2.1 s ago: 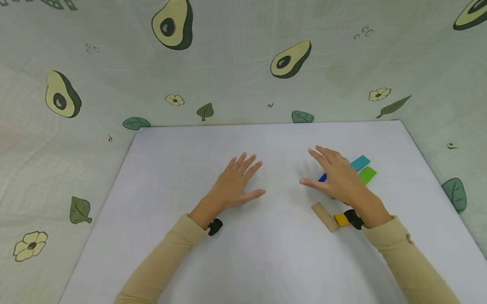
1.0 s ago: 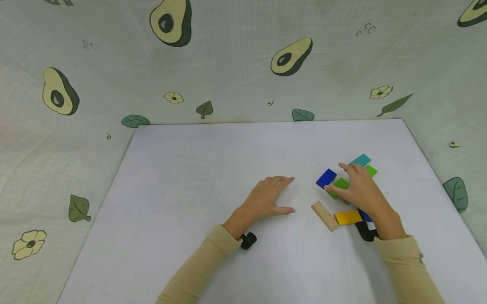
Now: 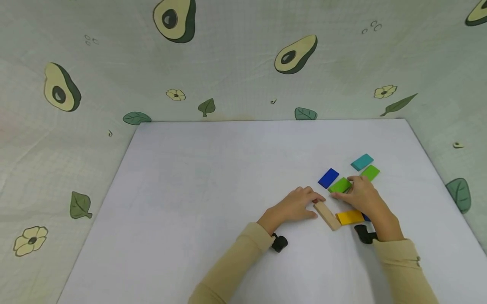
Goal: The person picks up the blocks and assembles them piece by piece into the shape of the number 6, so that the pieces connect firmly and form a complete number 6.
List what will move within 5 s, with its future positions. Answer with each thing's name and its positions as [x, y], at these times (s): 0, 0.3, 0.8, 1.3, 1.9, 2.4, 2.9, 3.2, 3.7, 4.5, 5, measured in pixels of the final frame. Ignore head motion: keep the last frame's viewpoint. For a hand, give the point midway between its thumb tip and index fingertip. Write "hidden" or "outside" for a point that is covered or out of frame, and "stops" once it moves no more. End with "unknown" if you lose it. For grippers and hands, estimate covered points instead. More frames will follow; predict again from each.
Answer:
plain wooden block: [327, 215] [327, 216] [328, 214] [308, 205] [274, 180] [256, 169] [245, 160] [245, 159] [247, 157] stops
green block: [340, 186] [340, 186] [341, 186] [335, 181] [312, 173] [296, 164] [276, 154] [270, 150] [267, 143] [266, 144] [261, 141]
left hand: [326, 210] [325, 209] [323, 208] [301, 200] [266, 182] [248, 173] [238, 167] [238, 166] [243, 166] [247, 157] [247, 157]
right hand: [345, 189] [346, 190] [346, 190] [340, 185] [317, 175] [300, 166] [279, 155] [274, 151] [270, 143] [271, 143] [266, 140]

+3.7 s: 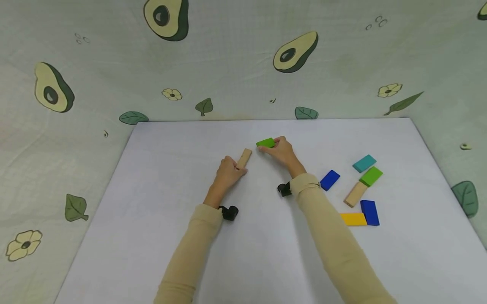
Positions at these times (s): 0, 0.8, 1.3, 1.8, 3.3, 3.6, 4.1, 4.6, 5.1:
left hand: [241, 168] [245, 158] stops
right hand: [269, 144] [270, 143] [265, 141] [264, 139] [291, 145] [309, 155] [335, 170] [337, 180] [336, 182]

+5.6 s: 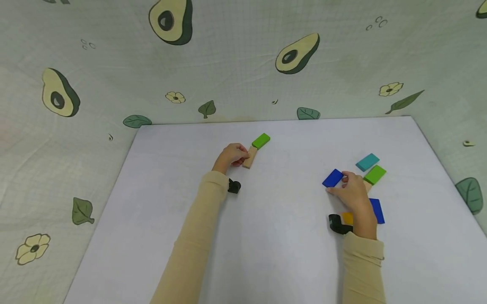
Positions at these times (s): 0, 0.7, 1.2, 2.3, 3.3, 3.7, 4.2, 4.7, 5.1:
dark blue block: [333, 178] [330, 176] [315, 174] [275, 184] [255, 181] [250, 180] [247, 178] stops
right hand: [340, 181] [336, 178] [321, 175] [280, 186] [260, 183] [255, 181] [252, 178] stops

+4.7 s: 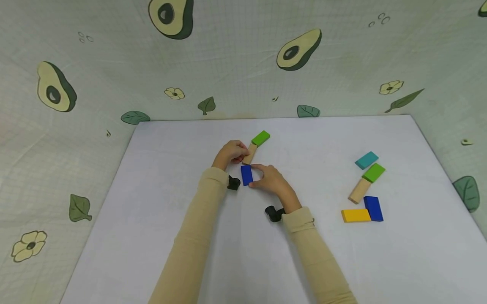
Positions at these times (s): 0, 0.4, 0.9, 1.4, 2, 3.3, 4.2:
right hand: [252, 176] [252, 176] [254, 176] [267, 179] [300, 190] [362, 211] [363, 216]

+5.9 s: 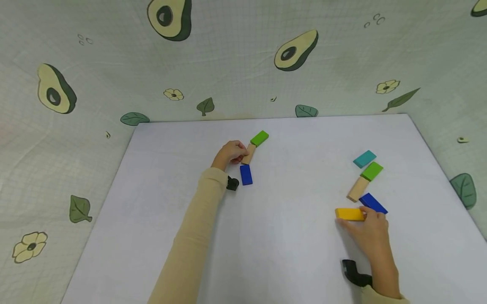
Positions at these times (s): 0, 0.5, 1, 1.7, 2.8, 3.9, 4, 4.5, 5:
yellow block: [350, 215] [334, 212] [316, 207] [304, 202] [273, 201] [254, 195] stops
right hand: [355, 216] [337, 215] [320, 211] [308, 206] [283, 203] [263, 201] stops

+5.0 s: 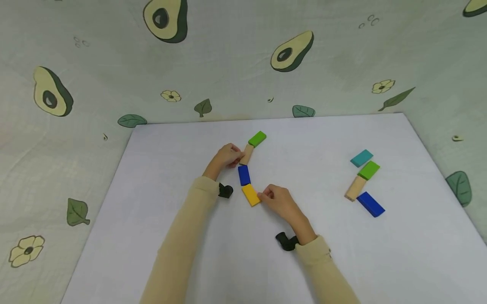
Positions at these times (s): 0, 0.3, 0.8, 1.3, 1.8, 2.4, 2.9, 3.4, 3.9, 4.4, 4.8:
dark blue block: [371, 204] [371, 204] [371, 204] [371, 203] [372, 203] [371, 203] [362, 203] [344, 202] [325, 201] [308, 200] [299, 200]
left hand: [242, 154] [236, 163] [239, 188] [247, 196] stops
right hand: [263, 199] [281, 196] [335, 191] [376, 200] [380, 206] [378, 208] [368, 208] [349, 206] [330, 205] [313, 203] [304, 203]

